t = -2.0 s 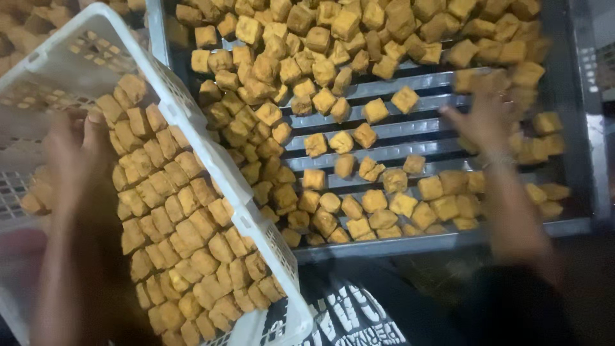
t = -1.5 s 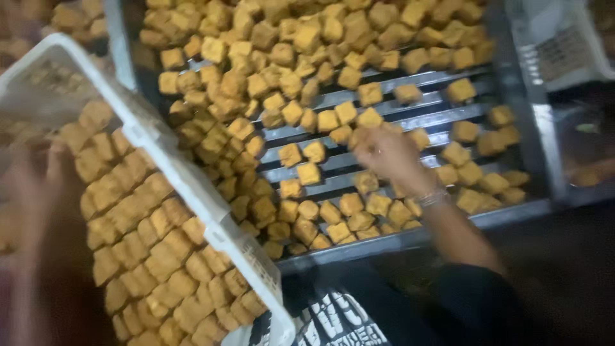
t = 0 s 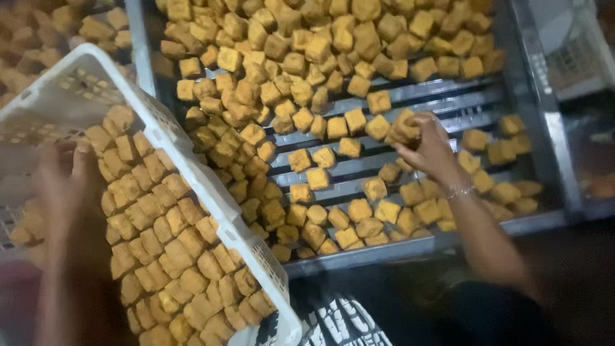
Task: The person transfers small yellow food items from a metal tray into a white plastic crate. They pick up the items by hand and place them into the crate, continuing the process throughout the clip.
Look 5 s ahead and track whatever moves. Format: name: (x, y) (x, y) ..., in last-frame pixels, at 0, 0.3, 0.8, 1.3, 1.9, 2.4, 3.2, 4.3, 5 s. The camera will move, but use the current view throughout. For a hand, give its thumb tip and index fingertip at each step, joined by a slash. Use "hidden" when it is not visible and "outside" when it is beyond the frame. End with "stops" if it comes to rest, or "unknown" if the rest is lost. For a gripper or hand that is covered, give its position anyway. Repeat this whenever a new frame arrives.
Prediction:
handful of fried tofu cubes: (405, 129) (385, 111) (389, 78) (379, 90) outside (53, 181) (34, 184) stops
handful of fried tofu cubes: hidden hidden hidden hidden hidden hidden hidden (356, 135) (348, 122)
left hand: (84, 145)/(82, 147) (85, 143)/(80, 145) (73, 140)/(76, 144) (52, 129)/(45, 123) outside outside/(16, 168) (62, 185)/(54, 189) (49, 207)/(31, 205) (36, 216)/(24, 212)
right hand: (393, 138)/(407, 113) (377, 132)/(396, 102) (370, 102)/(397, 74) (362, 125)/(380, 93) (12, 179)/(27, 143) (48, 157)/(59, 155) (324, 109)/(312, 101) (357, 159)/(358, 138) (336, 151)/(338, 129)

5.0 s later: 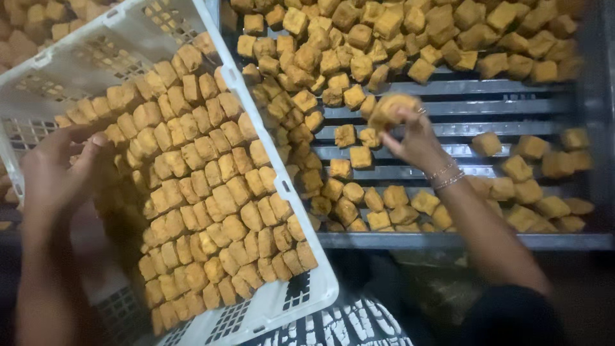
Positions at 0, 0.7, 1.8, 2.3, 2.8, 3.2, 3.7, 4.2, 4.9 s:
handful of fried tofu cubes: (392, 111) (335, 128) (254, 274) (278, 279) stops
handful of fried tofu cubes: hidden hidden hidden hidden hidden hidden (462, 142) (348, 163) (353, 88)
left hand: (101, 138)/(89, 134) (94, 141)/(80, 130) (218, 308)/(213, 288) (228, 316)/(222, 271) (246, 308)/(249, 264) (248, 299)/(249, 263) (242, 315)/(247, 272) (247, 319)/(242, 274) (233, 315)/(240, 271)
right hand: (379, 134)/(388, 111) (342, 142)/(323, 134) (257, 294)/(224, 277) (282, 147)/(288, 139) (456, 151)/(453, 133) outside (460, 150)/(467, 141) (355, 180)/(351, 167) (351, 105)/(361, 82)

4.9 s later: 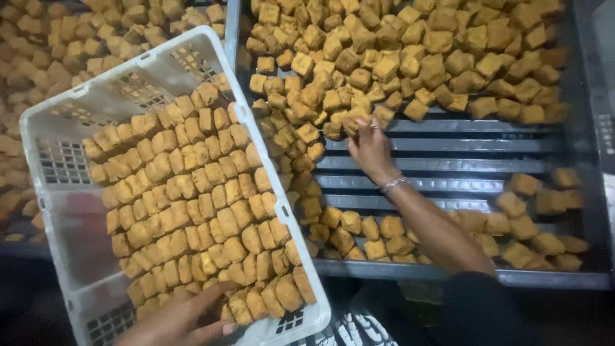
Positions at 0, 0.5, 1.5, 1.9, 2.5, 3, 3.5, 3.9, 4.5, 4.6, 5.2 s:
handful of fried tofu cubes: (355, 124) (395, 112) (291, 82) (146, 281) (196, 293) (175, 318) (187, 334) stops
left hand: (230, 327)/(239, 286) (232, 319)/(231, 286) (176, 283)/(175, 255) (33, 320)/(37, 298) (154, 324)/(153, 312) (138, 321)/(133, 309) (90, 219)/(74, 205) (85, 198)/(73, 190) (111, 211)/(110, 212) (117, 211)/(116, 212) (122, 210)/(120, 211)
right hand: (351, 138)/(360, 119) (383, 122)/(393, 99) (286, 156)/(293, 70) (160, 315)/(108, 294) (180, 317)/(176, 300) (208, 221)/(175, 212) (290, 145)/(283, 140) (343, 166)/(343, 143) (403, 169)/(401, 160) (428, 161)/(431, 153) (425, 168)/(429, 153)

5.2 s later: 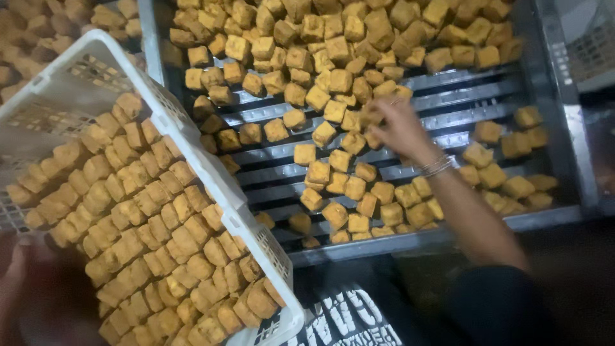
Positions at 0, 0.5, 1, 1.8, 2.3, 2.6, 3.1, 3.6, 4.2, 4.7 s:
handful of fried tofu cubes: (373, 113) (376, 126) (339, 131) (277, 146) (184, 209) (192, 260) (202, 278) (216, 292) stops
handful of fried tofu cubes: hidden hidden hidden hidden hidden hidden hidden hidden (397, 94) (376, 102)
left hand: (52, 250)/(54, 249) (46, 256)/(49, 256) (5, 252)/outside outside (3, 260)/outside (123, 315)/(141, 292) (156, 321)/(160, 301) (177, 329)/(175, 294) (186, 330)/(179, 293) (192, 328)/(186, 295)
right hand: (372, 129)/(372, 111) (362, 139)/(372, 121) (330, 145)/(336, 118) (273, 174)/(261, 144) (188, 268)/(106, 239) (194, 292)/(168, 291) (173, 319)/(169, 290) (355, 147)/(345, 121) (394, 111)/(403, 94) (365, 118)/(379, 91)

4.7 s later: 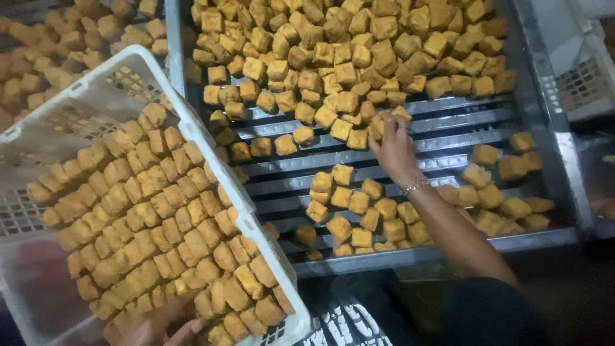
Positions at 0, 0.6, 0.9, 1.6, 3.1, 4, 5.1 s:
handful of fried tofu cubes: (381, 125) (361, 134) (361, 137) (335, 117) (337, 135) (231, 112) (117, 318)
left hand: (198, 324)/(194, 292) (194, 330)/(191, 290) (196, 334)/(189, 289) (183, 334)/(184, 299) (169, 330)/(172, 302) outside/(55, 315) outside/(79, 345)
right hand: (371, 139)/(385, 115) (352, 153)/(357, 133) (355, 154)/(359, 130) (328, 140)/(339, 109) (327, 159)/(337, 126) (222, 166)/(214, 105) (124, 325)/(86, 336)

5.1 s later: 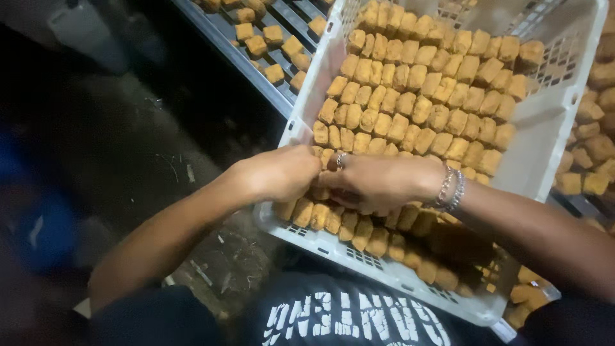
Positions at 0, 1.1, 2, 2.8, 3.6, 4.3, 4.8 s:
handful of fried tofu cubes: (322, 183) (308, 200) stops
handful of fried tofu cubes: hidden hidden outside (600, 215) (571, 174) (524, 144) (427, 167)
left hand: (295, 185)/(301, 180) (344, 220)/(344, 188) (302, 77)/(297, 69) (291, 69)/(289, 57) (308, 67)/(305, 48) (326, 67)/(321, 43) (411, 111)/(402, 106)
right hand: (361, 205)/(316, 180) (510, 259)/(513, 240) (606, 224)/outside (570, 212)/(609, 208) (538, 183)/(590, 174) (493, 153)/(540, 138) (470, 179)/(441, 166)

